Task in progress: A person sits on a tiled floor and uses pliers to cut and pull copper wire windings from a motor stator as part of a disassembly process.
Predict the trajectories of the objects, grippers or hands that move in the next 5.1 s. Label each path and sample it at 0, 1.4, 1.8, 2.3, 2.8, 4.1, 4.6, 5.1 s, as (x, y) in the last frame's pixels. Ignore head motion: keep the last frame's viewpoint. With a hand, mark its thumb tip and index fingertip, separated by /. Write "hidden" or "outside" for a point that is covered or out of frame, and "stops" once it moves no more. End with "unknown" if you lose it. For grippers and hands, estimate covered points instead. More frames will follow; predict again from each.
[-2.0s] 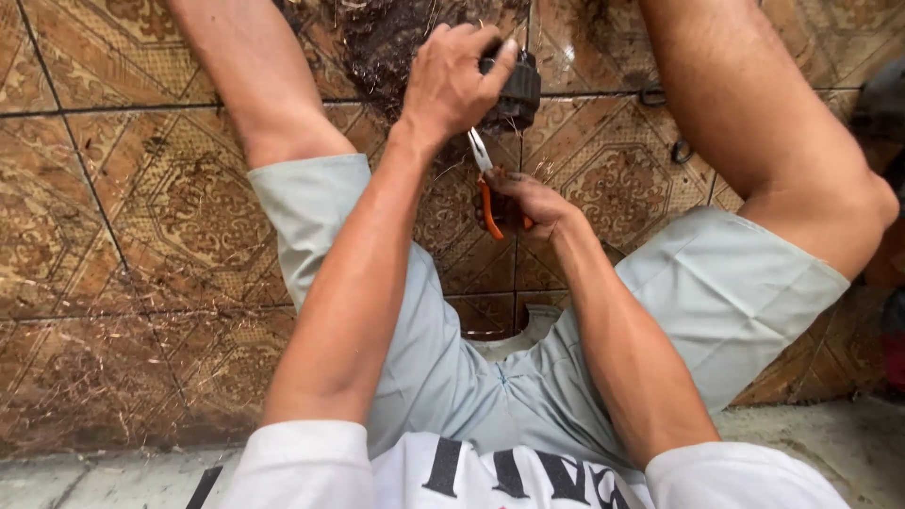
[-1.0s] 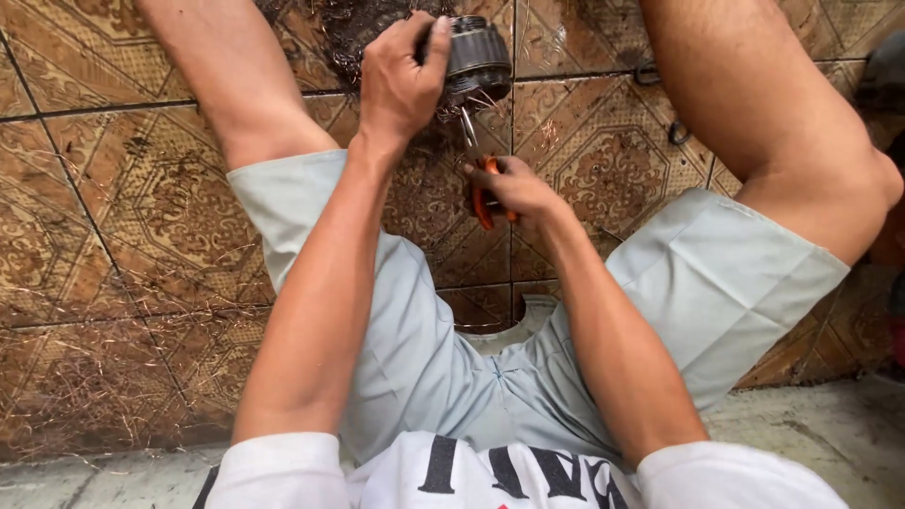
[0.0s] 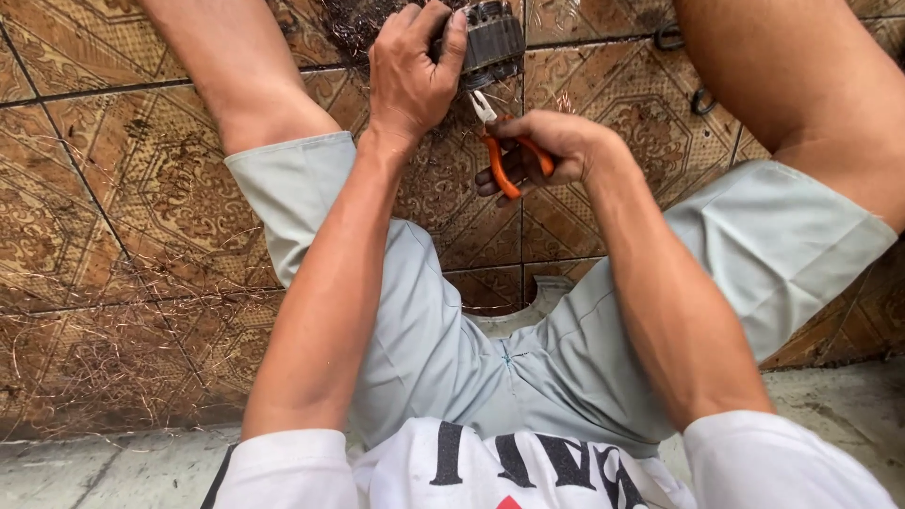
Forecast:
left hand: (461, 20)/(456, 19) (464, 25)/(456, 26) (466, 24)/(458, 23) (464, 23)/outside unknown
right hand: (500, 130)/(491, 149) (481, 154)/(477, 158) (480, 166)/(477, 161) (495, 157)/(490, 154) (509, 161)/(510, 165) (499, 138)/(502, 166) (489, 145)/(488, 165) (519, 152)/(525, 140)

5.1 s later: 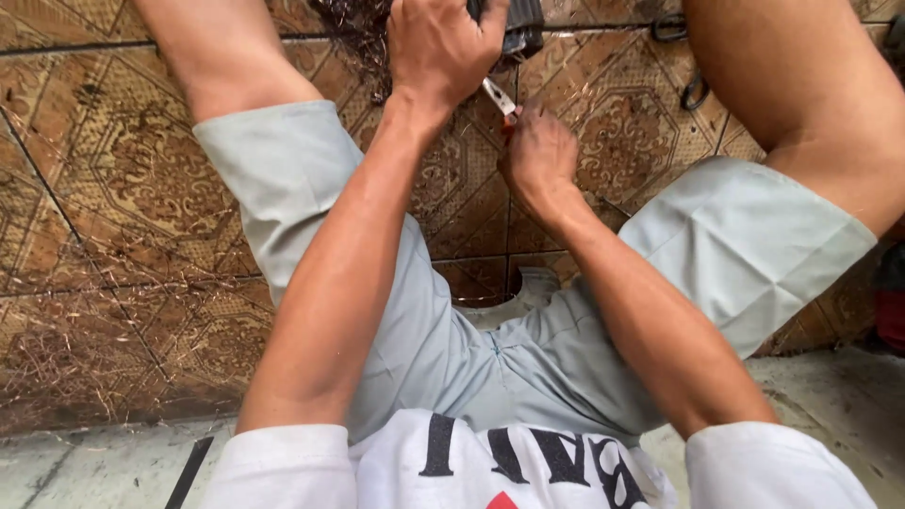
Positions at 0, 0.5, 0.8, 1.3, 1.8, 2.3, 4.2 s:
dark metal motor stator with copper windings: (509, 25) (501, 16) (504, 23) (507, 10) (502, 16) (497, 30) (512, 48)
orange-handled needle-nose pliers: (511, 116) (504, 128) (523, 102) (518, 123) (506, 114) (498, 140) (515, 165)
right hand: (519, 134)/(526, 122) (484, 140)/(493, 152) (550, 117)/(556, 76) (499, 143)/(510, 145) (506, 123)/(525, 136) (493, 154)/(490, 148) (499, 182)/(511, 166)

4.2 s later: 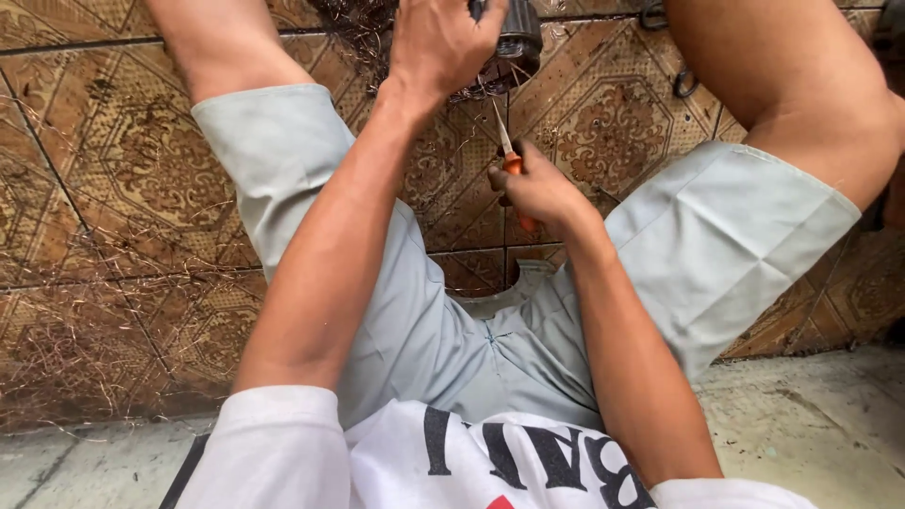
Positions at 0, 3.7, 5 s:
dark metal motor stator with copper windings: (502, 40) (495, 35) (492, 9)
orange-handled needle-nose pliers: (511, 158) (474, 117) (502, 87)
left hand: outside outside/(453, 23) outside
right hand: (495, 174)/(507, 160) (470, 119)/(462, 143) (499, 113)/(546, 66)

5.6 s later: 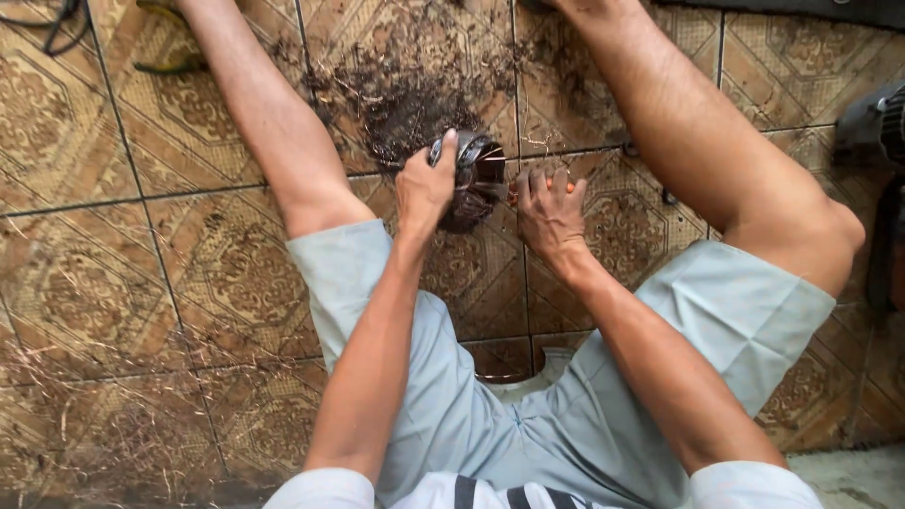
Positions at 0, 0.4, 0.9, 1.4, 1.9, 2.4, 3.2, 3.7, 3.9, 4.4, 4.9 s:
dark metal motor stator with copper windings: (468, 173) (473, 165) (470, 164) (467, 166) (464, 167) (465, 159) (493, 157) (489, 158) (478, 154) (488, 184) (500, 190)
orange-handled needle-nose pliers: (513, 192) (505, 206) (503, 202) (508, 191) (504, 185) (501, 195) (494, 205) (487, 207) (501, 211) (554, 271) (585, 241)
left hand: (445, 132)/(432, 158) (456, 138)/(438, 153) (438, 135)/(427, 152) (433, 134)/(416, 156) (426, 136)/(413, 157) (439, 136)/(436, 153) (493, 122)/(471, 154) (490, 125)/(466, 136) (470, 115)/(450, 129) (514, 185)/(487, 165) (517, 221)/(483, 139)
right hand: (534, 194)/(530, 176) (507, 229)/(511, 221) (514, 199)/(521, 197) (525, 193)/(531, 181) (543, 202)/(519, 154) (524, 197)/(527, 191) (495, 217)/(497, 226) (499, 227)/(505, 214) (523, 228)/(525, 197) (548, 295)/(551, 287) (570, 253)/(569, 249)

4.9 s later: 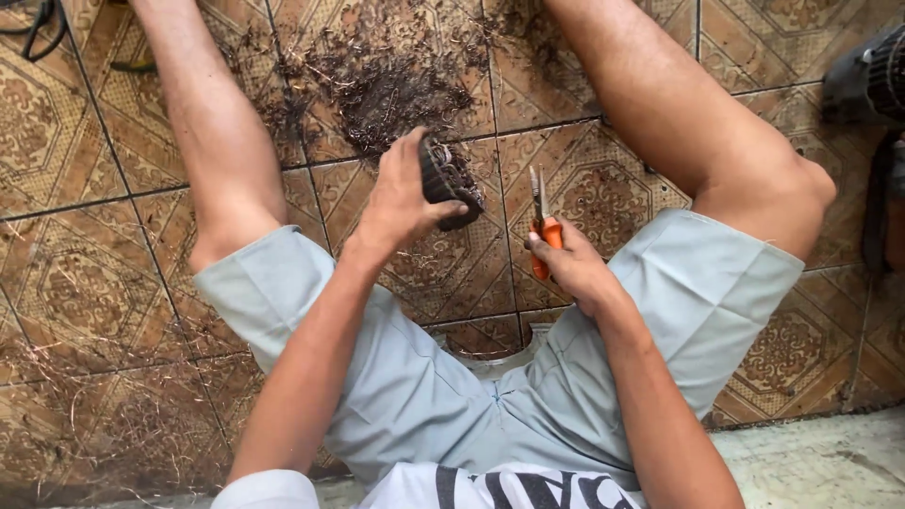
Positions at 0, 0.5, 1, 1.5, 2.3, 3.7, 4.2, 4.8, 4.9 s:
dark metal motor stator with copper windings: (447, 181) (422, 187) (432, 128) (432, 136) (446, 125) (426, 152) (426, 159) (434, 169) (433, 170)
orange-handled needle-nose pliers: (544, 228) (528, 231) (527, 229) (492, 244) (476, 224) (466, 225) (463, 224) (463, 233) (461, 232)
left hand: (466, 212)/(425, 129) (418, 219)/(400, 141) (440, 114)/(379, 104) (418, 111)/(412, 104) (463, 98)/(437, 88) (382, 143)/(400, 167) (406, 146)/(398, 174) (422, 151)/(401, 176) (421, 151)/(400, 176)
right hand: (528, 241)/(530, 236) (513, 249)/(521, 229) (516, 243)/(523, 240) (482, 262)/(501, 257) (470, 237)/(472, 233) (457, 239)/(467, 236) (455, 230)/(483, 233) (457, 233)/(464, 248) (455, 232)/(460, 245)

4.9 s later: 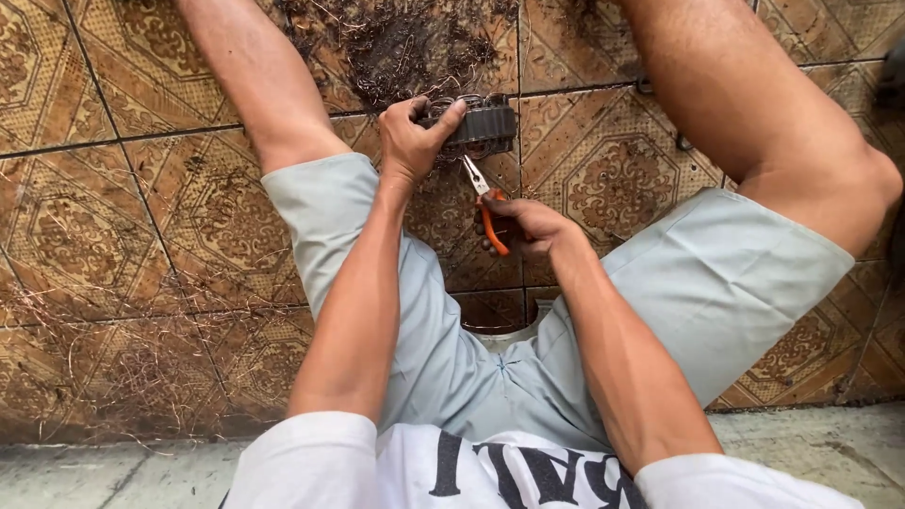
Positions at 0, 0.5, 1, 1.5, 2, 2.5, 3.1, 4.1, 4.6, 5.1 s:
dark metal motor stator with copper windings: (472, 127) (475, 118) (470, 109) (467, 104) (462, 97) (473, 106) (473, 106) (475, 110) (476, 111) (470, 100)
left hand: (463, 105)/(434, 131) (455, 102)/(434, 131) (444, 93)/(436, 129) (431, 89)/(429, 126) (424, 85)/(426, 121) (448, 95)/(433, 106) (449, 99)/(437, 127) (451, 101)/(435, 132) (455, 101)/(433, 132) (437, 90)/(427, 125)
right hand: (485, 198)/(487, 212) (488, 209)/(497, 216) (498, 211)/(510, 211) (491, 206)/(496, 219) (496, 212)/(511, 209) (481, 193)/(485, 209) (484, 192)/(480, 201) stops

